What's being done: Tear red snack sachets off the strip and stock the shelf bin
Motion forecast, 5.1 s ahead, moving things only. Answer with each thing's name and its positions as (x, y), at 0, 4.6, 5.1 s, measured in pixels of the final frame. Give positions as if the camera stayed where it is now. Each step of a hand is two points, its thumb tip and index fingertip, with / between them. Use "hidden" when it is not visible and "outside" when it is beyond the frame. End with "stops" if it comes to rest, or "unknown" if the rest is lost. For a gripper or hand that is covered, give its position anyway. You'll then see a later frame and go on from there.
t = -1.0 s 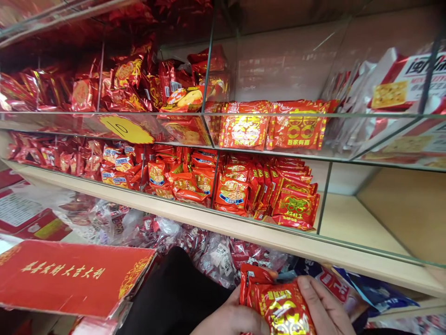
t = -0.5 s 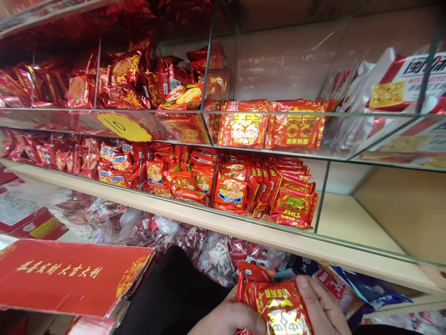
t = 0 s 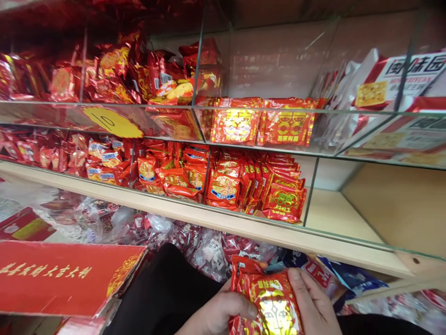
bunch of red snack sachets: (268, 301) (272, 286) (276, 286)
left hand: (254, 317)/(269, 267) (256, 267)/(258, 282) (250, 268)/(264, 279)

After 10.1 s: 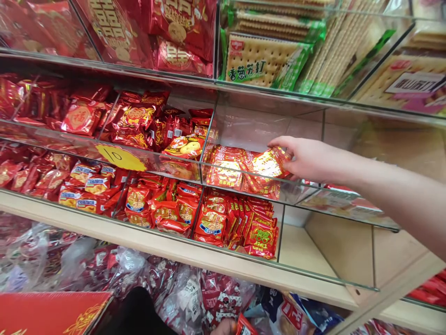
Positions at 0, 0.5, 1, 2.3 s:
bunch of red snack sachets: hidden hidden (244, 334) (258, 324)
right hand: (284, 165)/(267, 148) (268, 171)/(277, 171) (269, 177)/(280, 167) (271, 300)/(271, 323)

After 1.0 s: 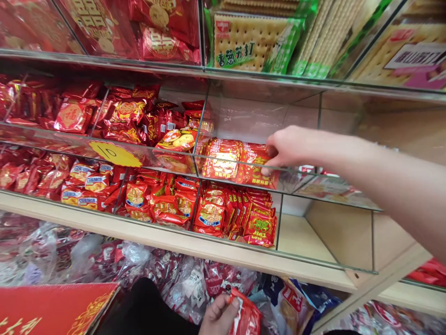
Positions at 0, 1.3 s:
bunch of red snack sachets: (245, 315) (258, 305)
left hand: (240, 298)/(239, 309) (256, 308)/(252, 301)
right hand: (266, 166)/(277, 155) (270, 283)/(270, 304)

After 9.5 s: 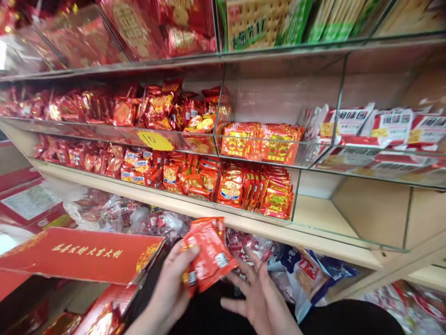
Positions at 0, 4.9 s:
right hand: (266, 265)/(244, 250) (364, 128)/(388, 93)

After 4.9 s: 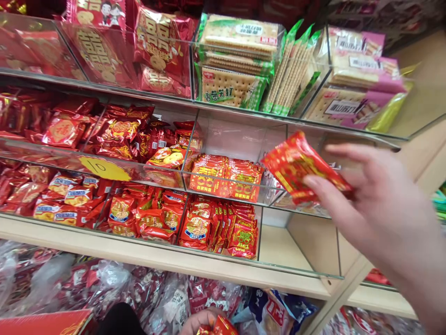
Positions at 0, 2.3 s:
red and gold snack sachet: (301, 169) (259, 196)
right hand: (310, 187)/(320, 162) (238, 253)/(243, 250)

